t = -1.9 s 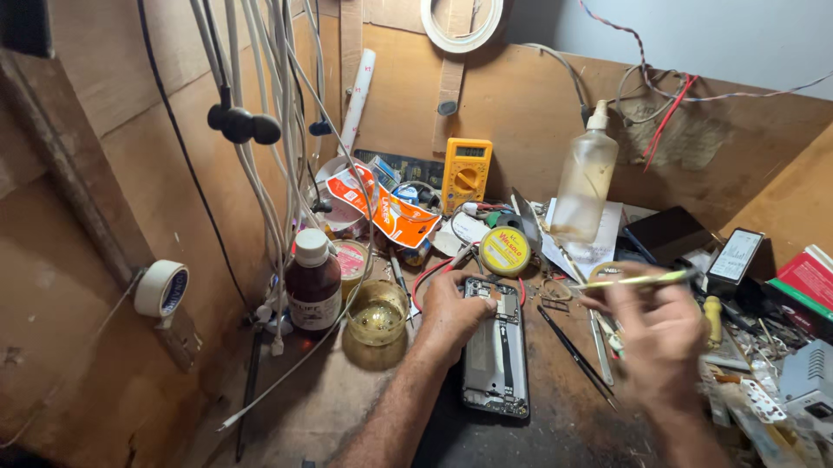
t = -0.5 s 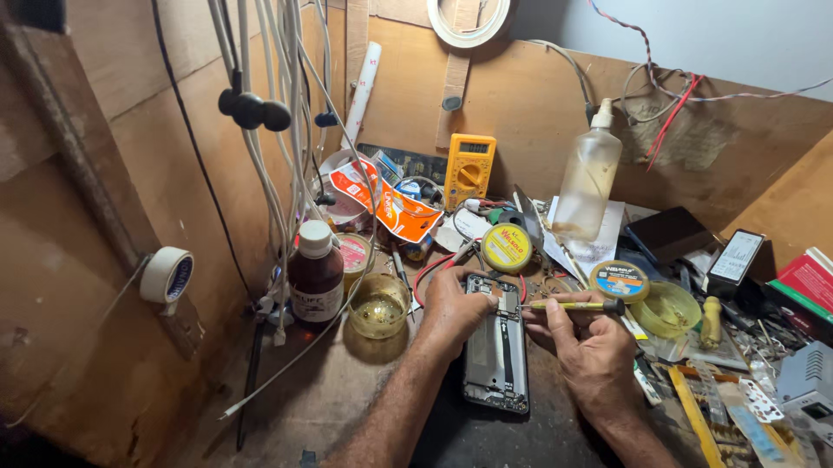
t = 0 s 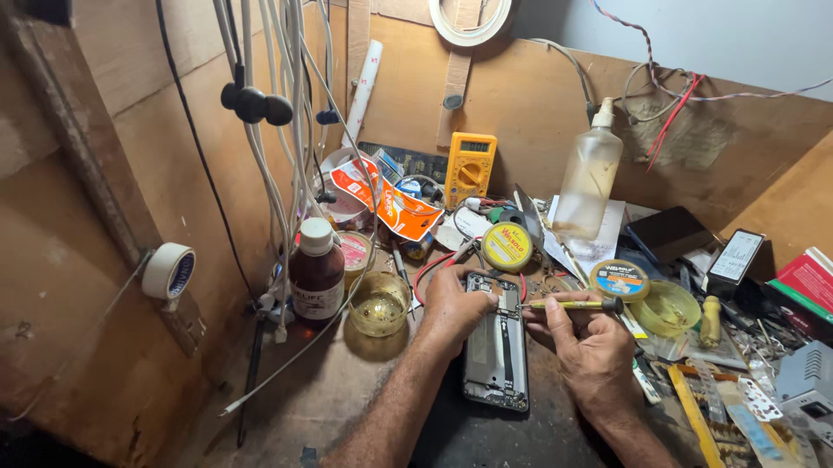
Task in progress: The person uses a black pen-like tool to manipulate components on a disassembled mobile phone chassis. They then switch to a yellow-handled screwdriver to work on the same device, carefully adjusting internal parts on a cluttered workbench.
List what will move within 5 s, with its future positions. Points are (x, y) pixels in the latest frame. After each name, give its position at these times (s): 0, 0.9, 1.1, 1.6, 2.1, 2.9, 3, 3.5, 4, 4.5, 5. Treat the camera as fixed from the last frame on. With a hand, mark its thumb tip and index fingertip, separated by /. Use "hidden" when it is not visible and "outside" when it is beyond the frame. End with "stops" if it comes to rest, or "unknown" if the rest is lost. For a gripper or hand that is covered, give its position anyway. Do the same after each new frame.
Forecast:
yellow-handled screwdriver: (573, 304) (572, 304) (571, 305) (571, 305) (565, 299) (553, 271) (552, 271) (549, 282) stops
right hand: (550, 307)/(543, 303) (551, 306)/(544, 301) (549, 308)/(542, 303) (549, 307)/(543, 304) (541, 302)/(534, 306) (532, 287)/(594, 224) (530, 286)/(586, 222) (535, 279)/(556, 260) (541, 282)/(558, 261) (540, 284)/(564, 264) (541, 284)/(556, 263)

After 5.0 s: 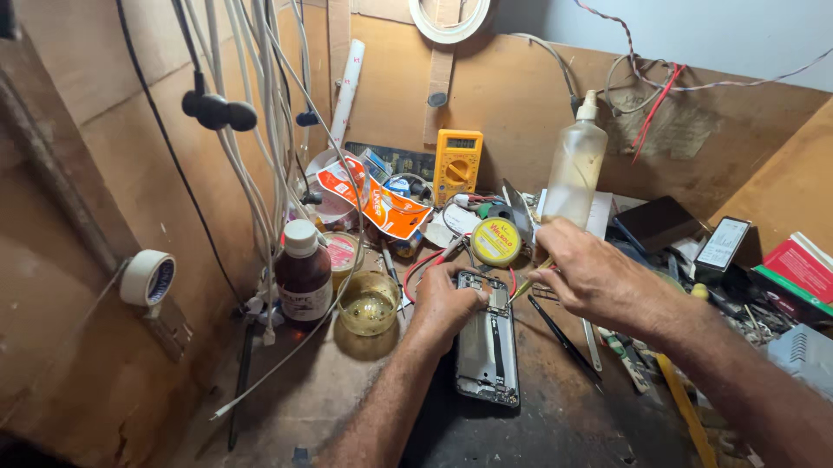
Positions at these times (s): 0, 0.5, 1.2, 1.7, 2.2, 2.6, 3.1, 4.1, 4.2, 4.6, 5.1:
disassembled phone chassis: (487, 338) (485, 337) (488, 339) (487, 338) (488, 339) (492, 336) (492, 322) (478, 360) stops
yellow-handled screwdriver: (532, 279) (531, 279) (534, 279) (531, 278) (528, 285) (576, 271) (628, 274) (555, 266) (554, 267) (525, 265) (550, 273)
left hand: (483, 296)/(478, 279) (485, 295)/(483, 282) (486, 295)/(481, 280) (484, 296)/(479, 278) (485, 295)/(478, 278) (487, 297)/(476, 275) (496, 285)/(489, 261) (499, 332)/(486, 321) stops
right hand: (526, 279)/(541, 258) (528, 275)/(545, 258) (531, 284)/(543, 265) (524, 284)/(534, 269) (527, 283)/(527, 272) (573, 264)/(582, 264) (662, 230)/(641, 248) (538, 280)/(543, 269) (537, 280)/(540, 271) (516, 278)/(510, 269) (534, 285)/(535, 273)

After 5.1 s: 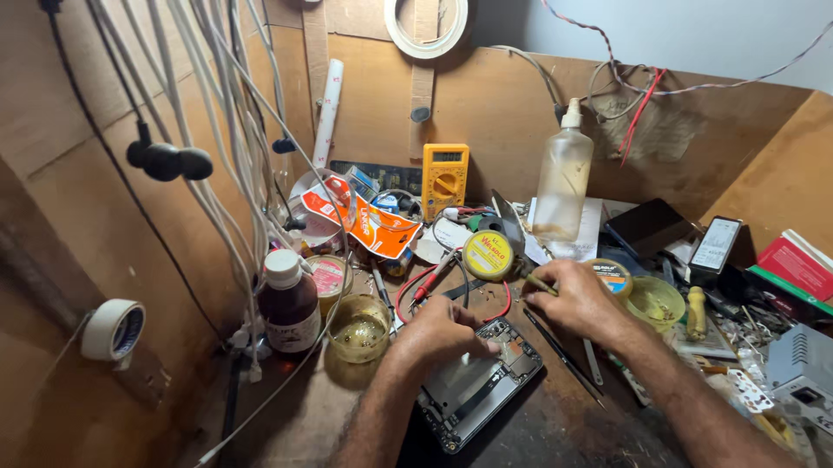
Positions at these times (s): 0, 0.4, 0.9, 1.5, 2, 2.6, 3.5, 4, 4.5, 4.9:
disassembled phone chassis: (476, 383) (479, 384) (486, 382) (485, 382) (484, 379) (477, 378) (497, 392) stops
yellow-handled screwdriver: (544, 286) (551, 293) (607, 289) (591, 309) (658, 280) (594, 306) (658, 317) (628, 319) (637, 332) (637, 332)
left hand: (494, 353)/(482, 339) (495, 353)/(483, 337) (497, 352)/(484, 339) (495, 352)/(488, 346) (493, 350)/(482, 339) (497, 353)/(486, 345) (610, 387)/(613, 370) (574, 362)/(574, 332) (598, 404)/(603, 391) (573, 351)/(578, 333)
right hand: (529, 299)/(529, 287) (533, 313)/(543, 281) (588, 303)/(608, 310) (556, 341)/(578, 343) (621, 288)/(639, 298) (562, 313)/(575, 313) (650, 324)/(664, 299) (597, 307)/(606, 296) (516, 379)/(513, 360) (579, 273)/(573, 267)

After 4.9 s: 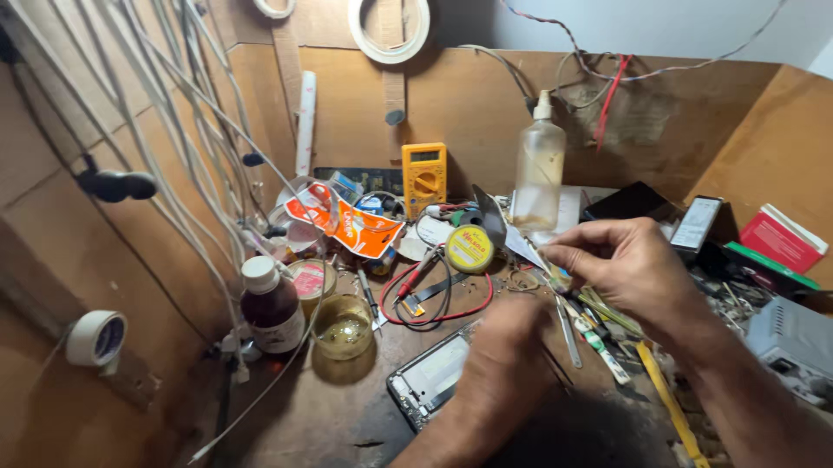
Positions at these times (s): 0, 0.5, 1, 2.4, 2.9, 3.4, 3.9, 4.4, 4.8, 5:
black tweezers: (543, 341) (543, 341) (579, 280) (565, 298) (544, 308) (541, 316) (543, 318) (544, 314) (541, 315) (534, 311)
left hand: (544, 334)/(549, 316) (473, 269)/(483, 276) (473, 265)/(478, 263) (492, 267)/(499, 263) (487, 265)/(492, 259) (482, 260)/(484, 254) (493, 264)/(492, 252) (499, 265)/(504, 263) (499, 266)/(507, 270) (503, 263)/(510, 271)
right hand: (546, 259)/(541, 253) (524, 316)/(544, 312) (562, 276)/(564, 262) (561, 311)/(574, 297) (543, 323)/(553, 311) (539, 331)/(548, 311) (538, 327)/(546, 309) (540, 320)/(547, 304) (541, 315)/(537, 313) (538, 315)/(533, 319)

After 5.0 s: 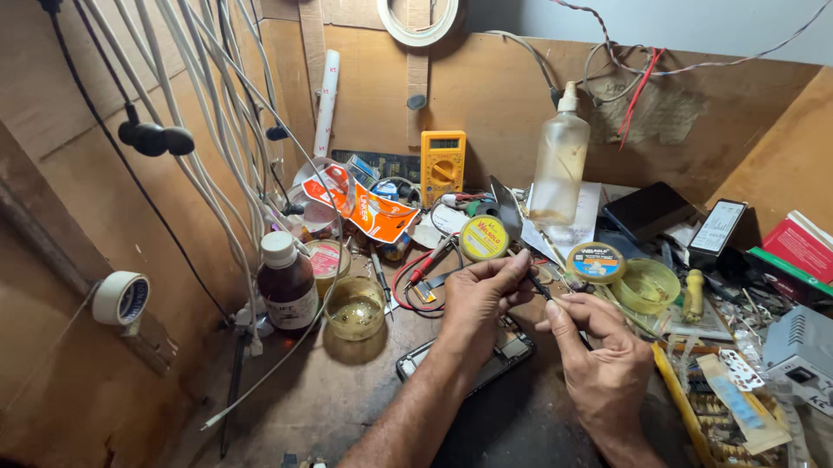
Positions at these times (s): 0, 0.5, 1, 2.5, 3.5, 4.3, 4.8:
black tweezers: (553, 304) (555, 295) hidden (392, 236) stops
small black SIM tray: (542, 288) (542, 288) (542, 288) (535, 283) (537, 287) (526, 295) (526, 295)
left hand: (522, 255)/(527, 264) (536, 266)/(542, 270) (428, 220)/(428, 214) (529, 347)/(494, 313) (530, 346)/(498, 304) stops
right hand: (556, 310)/(551, 313) (557, 300)/(548, 294) (566, 293)/(571, 282) (558, 285)/(547, 277) (552, 301)/(553, 291) (564, 284)/(546, 277) (570, 289)/(548, 284)

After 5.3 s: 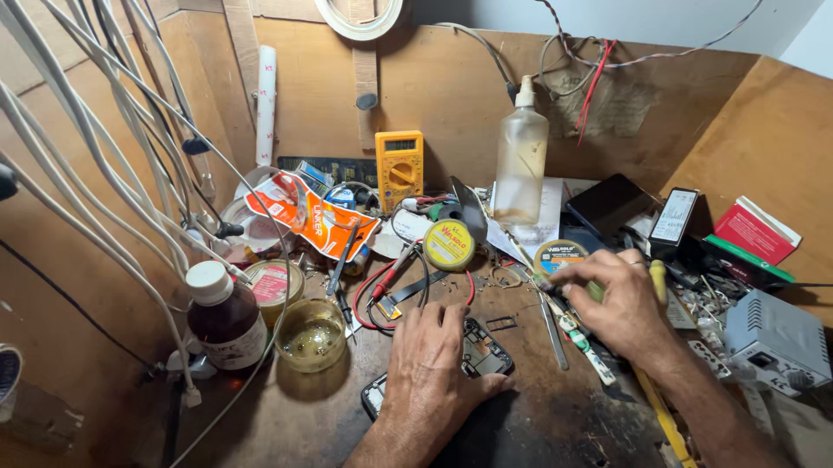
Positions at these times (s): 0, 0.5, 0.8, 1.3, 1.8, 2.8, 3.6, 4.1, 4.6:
round tin with blue and orange label: (561, 260) (561, 260) (562, 257) (568, 245) stops
flat metal pry tool: (553, 334) (553, 334) (560, 314) (564, 289) stops
right hand: (571, 292)/(557, 281) (545, 332)/(568, 305) (560, 324)/(590, 307) (575, 303)/(593, 296) (580, 302)/(598, 290) (601, 321)/(595, 313) (589, 311)/(584, 306) (592, 312)/(589, 309) (575, 319)/(578, 314)

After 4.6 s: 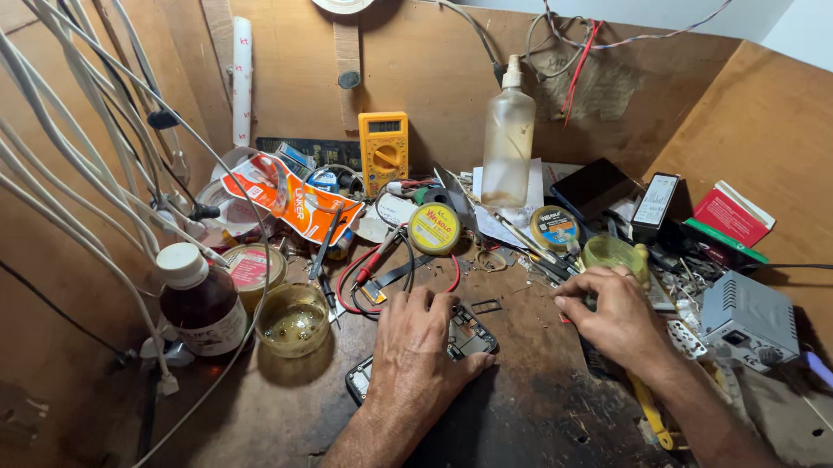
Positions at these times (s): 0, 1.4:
disassembled phone chassis: (422, 360) (465, 355)
left hand: (487, 364)/(455, 300) (478, 390)/(457, 306)
right hand: (560, 301)/(563, 297) (483, 305)/(487, 306)

